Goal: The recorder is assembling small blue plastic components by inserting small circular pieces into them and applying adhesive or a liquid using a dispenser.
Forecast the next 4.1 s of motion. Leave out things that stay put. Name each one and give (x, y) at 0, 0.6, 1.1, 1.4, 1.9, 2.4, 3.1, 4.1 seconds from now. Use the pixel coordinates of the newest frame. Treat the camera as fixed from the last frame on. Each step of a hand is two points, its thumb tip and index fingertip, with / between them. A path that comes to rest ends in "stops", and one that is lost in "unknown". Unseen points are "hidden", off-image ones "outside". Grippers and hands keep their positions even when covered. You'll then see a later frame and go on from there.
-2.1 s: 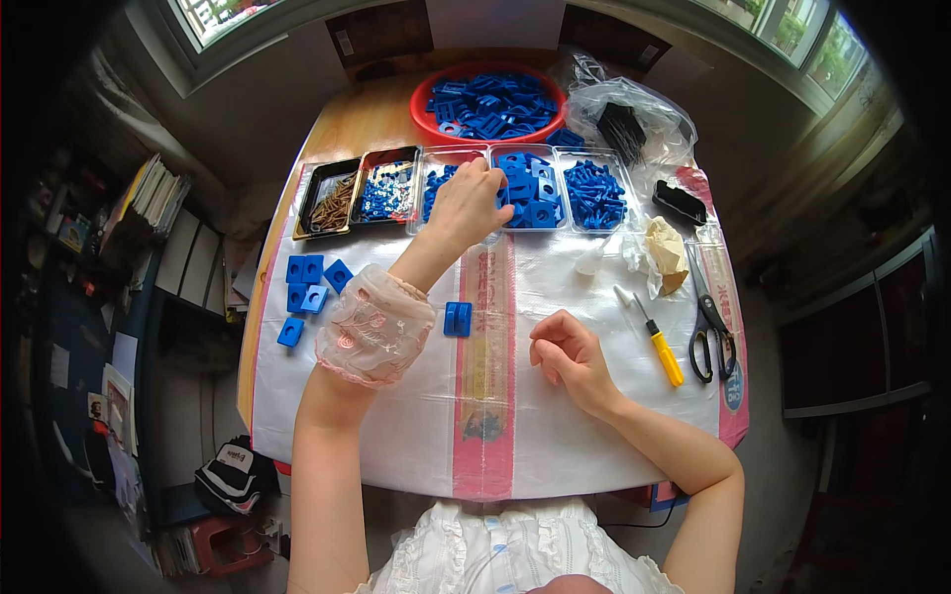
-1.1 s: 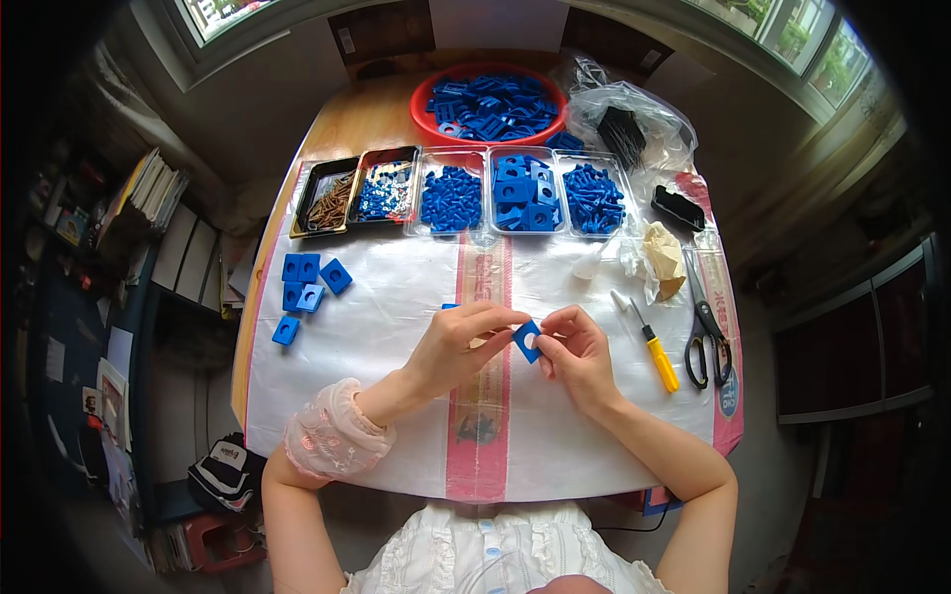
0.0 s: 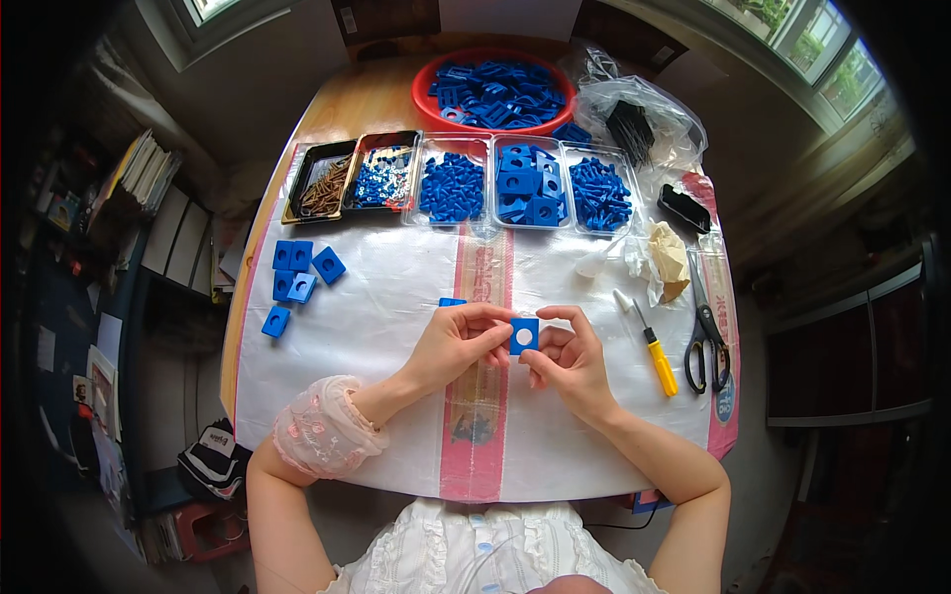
blue square plastic plate with round hole: (523, 336) (523, 336) (523, 349) (521, 356) (527, 347) (536, 340) (535, 354) (543, 350)
left hand: (508, 327)/(519, 322) (508, 329)/(519, 322) (510, 336)/(507, 342) (518, 345)/(503, 354) (509, 334)/(509, 343) (505, 318)/(509, 346) (518, 360)/(512, 369) (518, 381)/(515, 381)

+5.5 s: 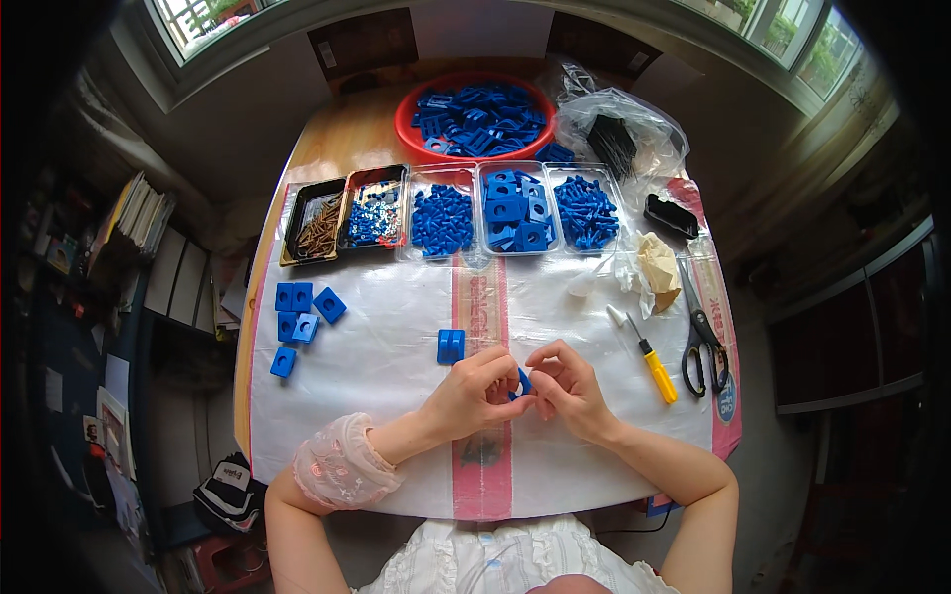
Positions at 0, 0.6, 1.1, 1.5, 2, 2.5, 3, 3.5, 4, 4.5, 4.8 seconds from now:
blue square plastic plate with round hole: (522, 385) (472, 344) (482, 173) (505, 180) hidden hidden hidden hidden hidden hidden hidden
blue square plastic plate with round hole: hidden hidden hidden hidden (504, 212) (499, 324) (519, 399) (533, 354) stops
left hand: (527, 400)/(511, 388) (479, 359)/(490, 322) (478, 186)/(485, 161) (494, 208)/(501, 184) (494, 225)/(502, 196) (491, 324)/(506, 316) (515, 386)/(523, 397) (514, 367)/(534, 361) (511, 351)/(543, 348) stops
right hand: (533, 376)/(533, 367) (537, 371)/(531, 366) (533, 372)/(528, 366) (530, 375)/(525, 373) (526, 381)/(519, 379) (535, 374)/(533, 358) (532, 375)/(522, 373) (555, 347)/(544, 353) (557, 349)/(553, 360) (598, 306)/(622, 273) (582, 301)/(599, 275)

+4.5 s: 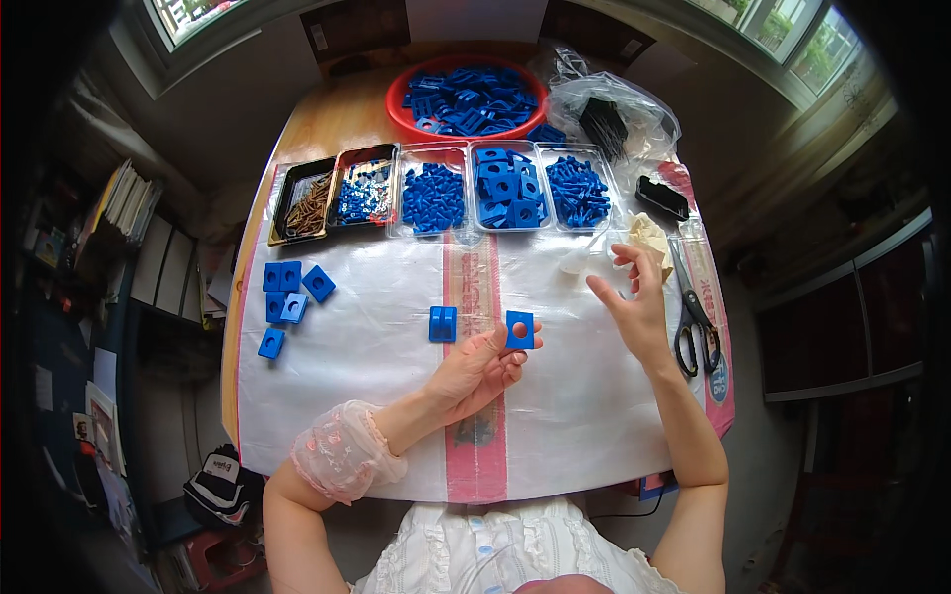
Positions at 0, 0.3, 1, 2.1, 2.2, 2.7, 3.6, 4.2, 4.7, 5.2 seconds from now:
small white glue bottle with thin nozzle: (574, 263) (574, 263) (616, 287) (623, 296) (622, 297) (617, 300) stops
right hand: (591, 283)/(615, 251) (575, 278)/(592, 253) (615, 295)/(611, 288) (637, 282)/(630, 298) (636, 283)/(629, 297) (630, 285)/(624, 302) stops

